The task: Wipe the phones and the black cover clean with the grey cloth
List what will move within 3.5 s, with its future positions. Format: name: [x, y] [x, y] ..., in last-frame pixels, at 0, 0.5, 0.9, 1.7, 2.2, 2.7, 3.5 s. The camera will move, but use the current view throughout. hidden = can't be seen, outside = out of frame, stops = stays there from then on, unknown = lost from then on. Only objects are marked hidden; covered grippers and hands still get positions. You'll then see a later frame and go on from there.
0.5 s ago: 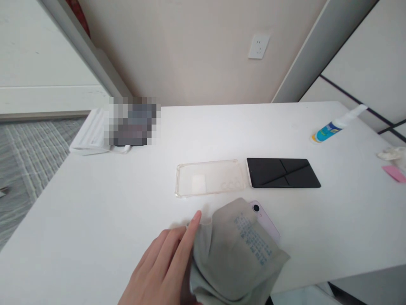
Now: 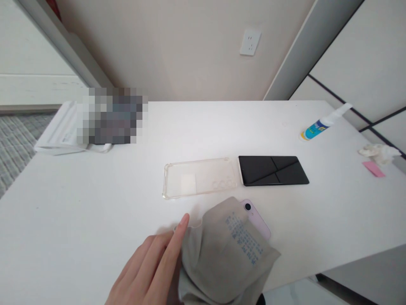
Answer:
grey cloth: [225, 252] [225, 240] [228, 240] [253, 239] [253, 241] [231, 253] [227, 253]
lilac phone: [245, 231] [246, 231] [236, 239] [217, 252] [215, 269] hidden hidden

